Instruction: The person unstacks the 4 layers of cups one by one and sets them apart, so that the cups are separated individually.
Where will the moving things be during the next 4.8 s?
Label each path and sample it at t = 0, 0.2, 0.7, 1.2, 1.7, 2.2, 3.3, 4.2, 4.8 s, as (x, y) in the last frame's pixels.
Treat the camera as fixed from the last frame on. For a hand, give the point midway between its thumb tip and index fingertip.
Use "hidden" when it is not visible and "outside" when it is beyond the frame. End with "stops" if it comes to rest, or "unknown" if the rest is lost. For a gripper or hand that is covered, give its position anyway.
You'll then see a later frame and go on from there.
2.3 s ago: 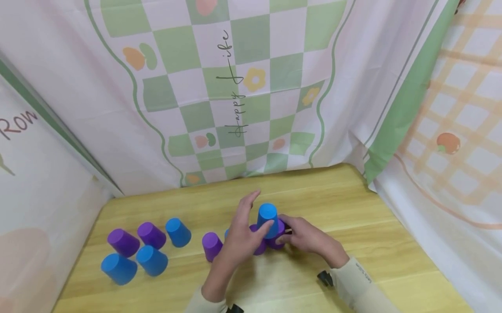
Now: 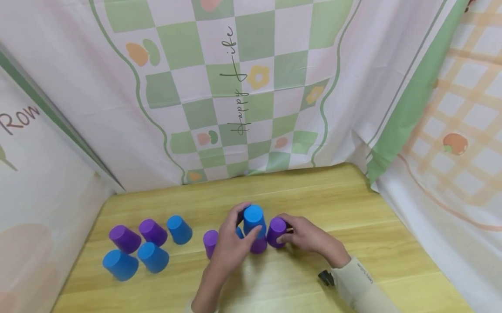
blue plastic cup: (254, 222) (250, 222) (240, 224) (227, 222) (210, 223) (195, 226) (176, 233) (177, 246) (175, 248)
left hand: (267, 214) (262, 214) (252, 216) (238, 216) (220, 217) (205, 219) (184, 227) (186, 238) (183, 241)

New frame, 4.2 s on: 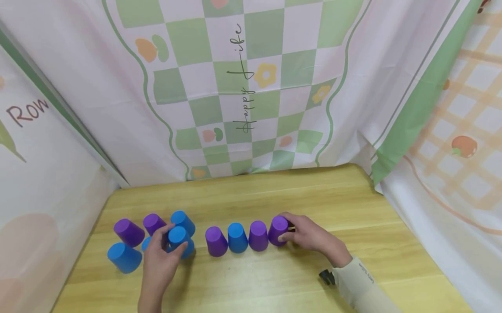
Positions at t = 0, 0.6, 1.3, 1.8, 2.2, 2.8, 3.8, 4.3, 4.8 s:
left hand: (190, 234) (187, 237) (188, 236) (189, 236) (188, 234) (187, 228) (208, 229) (222, 229) (225, 231)

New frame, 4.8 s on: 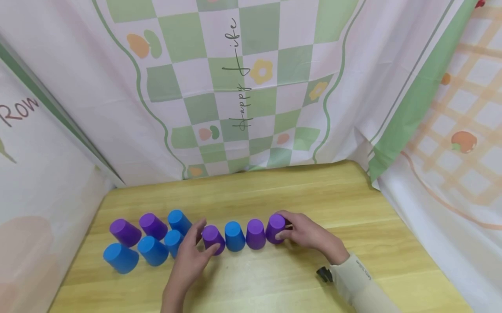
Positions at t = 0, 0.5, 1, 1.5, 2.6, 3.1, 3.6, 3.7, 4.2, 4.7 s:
purple plastic cup: (213, 239) (213, 240) (213, 240) (210, 241) (200, 253) (192, 260) (184, 264) (181, 266) (165, 273) (151, 278)
left hand: (222, 230) (223, 231) (223, 232) (220, 234) (210, 245) (203, 252) (196, 257) (193, 258) (177, 265) (162, 271)

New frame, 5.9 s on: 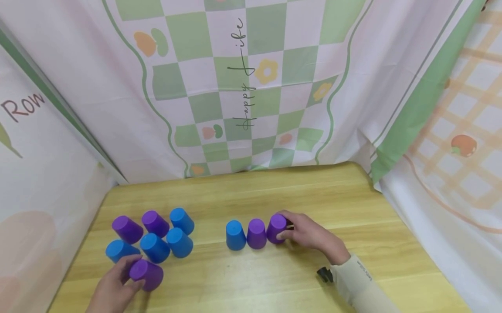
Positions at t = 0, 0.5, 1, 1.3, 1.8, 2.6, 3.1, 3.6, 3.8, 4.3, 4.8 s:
left hand: (155, 268) (155, 266) (150, 260) (155, 255) (196, 245) (236, 224) (244, 220) (247, 224) (248, 224) (248, 228) unknown

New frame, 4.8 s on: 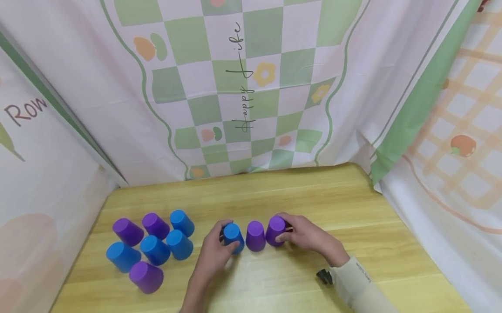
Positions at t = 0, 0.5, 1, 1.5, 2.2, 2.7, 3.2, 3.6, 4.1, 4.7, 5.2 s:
blue plastic cup: (233, 237) (231, 237) (227, 240) (221, 243) (210, 251) (201, 260) (192, 262) (185, 265) (175, 267) stops

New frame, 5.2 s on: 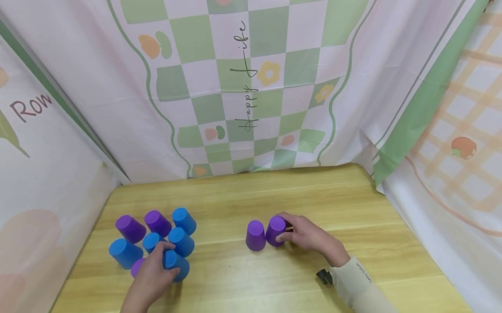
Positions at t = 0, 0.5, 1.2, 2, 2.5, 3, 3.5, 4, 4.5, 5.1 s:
left hand: (189, 257) (188, 256) (193, 243) (222, 232) (234, 227) (254, 226) (264, 224) (270, 226) (268, 229) (266, 230)

